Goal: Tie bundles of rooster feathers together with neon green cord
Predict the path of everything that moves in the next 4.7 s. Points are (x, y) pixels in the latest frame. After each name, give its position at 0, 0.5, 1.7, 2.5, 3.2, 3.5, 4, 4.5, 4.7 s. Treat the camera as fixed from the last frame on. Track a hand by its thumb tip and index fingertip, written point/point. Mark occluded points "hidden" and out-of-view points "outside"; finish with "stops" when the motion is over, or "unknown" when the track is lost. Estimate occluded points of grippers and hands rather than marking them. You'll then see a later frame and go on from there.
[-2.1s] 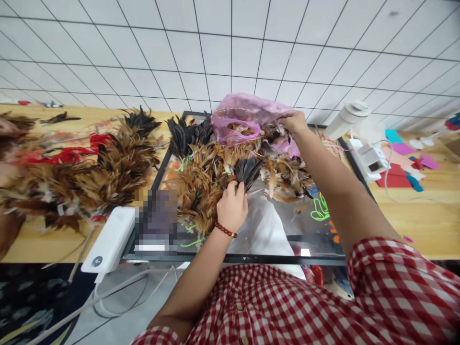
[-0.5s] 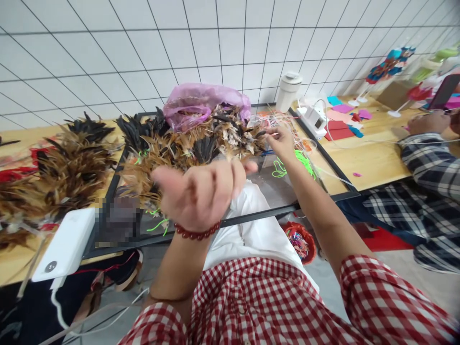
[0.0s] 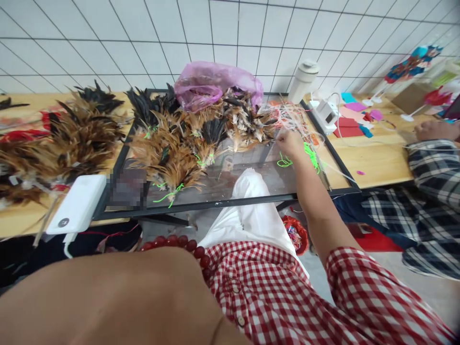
small bunch of brown feathers: hidden hidden (235, 138) (239, 141) (229, 139) (235, 140) (240, 145) (231, 142) (229, 141)
right hand: (278, 142)/(275, 143) (238, 147)/(232, 145) (242, 138)/(243, 143) (238, 133)/(244, 138) (242, 131)/(248, 136) (238, 136)/(243, 135) (239, 134)/(243, 135) (242, 145)/(243, 146) (242, 146)/(244, 148)

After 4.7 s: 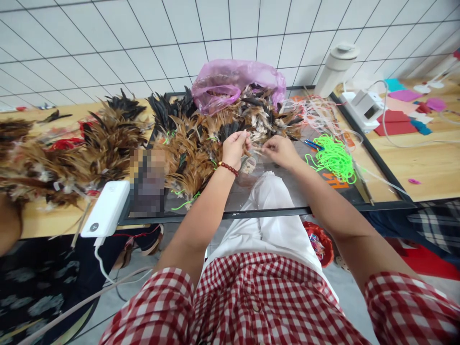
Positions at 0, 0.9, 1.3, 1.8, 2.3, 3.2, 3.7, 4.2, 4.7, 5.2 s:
small bunch of brown feathers: (248, 145) (255, 149) (257, 148) (262, 155) (242, 144) (248, 144) (259, 147) (250, 148) (242, 148) (246, 151)
left hand: (250, 125)/(248, 135) (258, 132)/(259, 136) (263, 133)/(262, 139) (275, 139)/(267, 150) (241, 119)/(243, 129) (253, 125)/(253, 136) (266, 133)/(261, 146) (252, 123)/(252, 134) (237, 118)/(241, 129) (245, 125)/(246, 136)
right hand: (262, 149)/(263, 150) (255, 145)/(258, 151) (261, 142)/(252, 132) (265, 139)/(262, 142) (265, 156)/(267, 157) (262, 137)/(267, 139) (263, 139)/(255, 132) (265, 135)/(267, 140) (273, 145)/(267, 142) (266, 149)/(267, 152)

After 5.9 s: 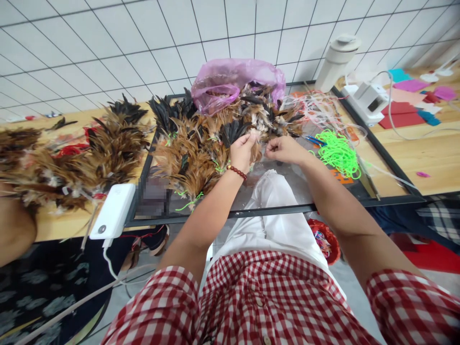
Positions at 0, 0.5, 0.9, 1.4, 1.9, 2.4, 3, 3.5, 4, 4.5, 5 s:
small bunch of brown feathers: (255, 149) (267, 152) (261, 152) (251, 151) (257, 153) (255, 153) (261, 155) (262, 155) (263, 159) stops
long curved black feather: hidden hidden hidden hidden hidden hidden hidden hidden (275, 63) (310, 73) (303, 74)
left hand: (259, 131)/(257, 137) (275, 138)/(271, 147) (269, 135)/(265, 146) (246, 121)/(250, 134) (258, 130)/(258, 138) (257, 130)/(256, 138) (268, 138)/(266, 144) (267, 142)/(266, 150) (265, 144)/(266, 151) stops
right hand: (262, 151)/(266, 152) (265, 136)/(267, 142) (264, 136)/(256, 139) (280, 155)/(274, 156) (280, 138)/(274, 138) (285, 146)/(281, 145) (269, 144)/(267, 147) (268, 135)/(271, 135) (293, 120)/(299, 126) (308, 123)/(317, 124) (267, 104)/(263, 103)

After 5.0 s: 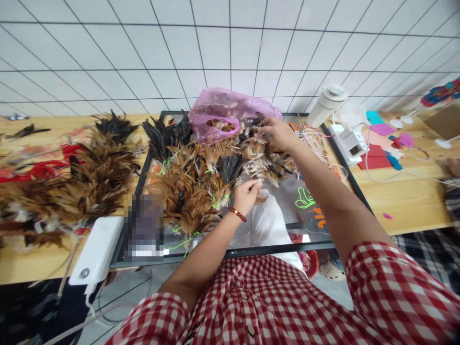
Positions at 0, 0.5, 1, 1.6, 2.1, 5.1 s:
long curved black feather: (303, 144) (297, 154) stops
short dark feather: hidden (307, 111) (308, 120) (308, 129) hidden hidden
right hand: (265, 139)/(261, 136) (309, 134)/(309, 128) (287, 132)/(283, 132) (309, 148)/(313, 150) (261, 130)/(261, 130) (257, 136)/(251, 130)

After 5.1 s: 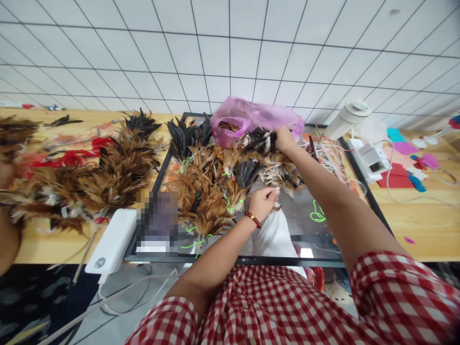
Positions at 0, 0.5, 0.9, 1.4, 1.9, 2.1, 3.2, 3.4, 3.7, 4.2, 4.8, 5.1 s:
bunch of black and brown feathers: (259, 141) (287, 85) (303, 124) (315, 157) stops
right hand: (274, 143)/(268, 136) (278, 119)/(282, 122) unknown

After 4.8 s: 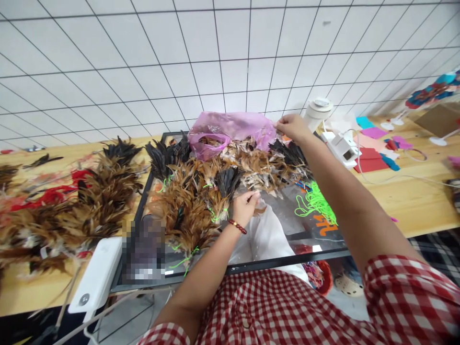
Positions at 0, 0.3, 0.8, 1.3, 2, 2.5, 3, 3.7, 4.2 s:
bunch of black and brown feathers: (289, 153) (289, 153) (289, 153) (295, 155) (289, 160) (292, 167) stops
right hand: (272, 128)/(272, 132) (294, 151)/(290, 152) (297, 147)/(295, 149) (309, 155)/(309, 155) (290, 166)/(292, 167) (299, 158)/(301, 159) (289, 180)/(288, 179) (296, 156)/(303, 155) (285, 166)/(285, 166)

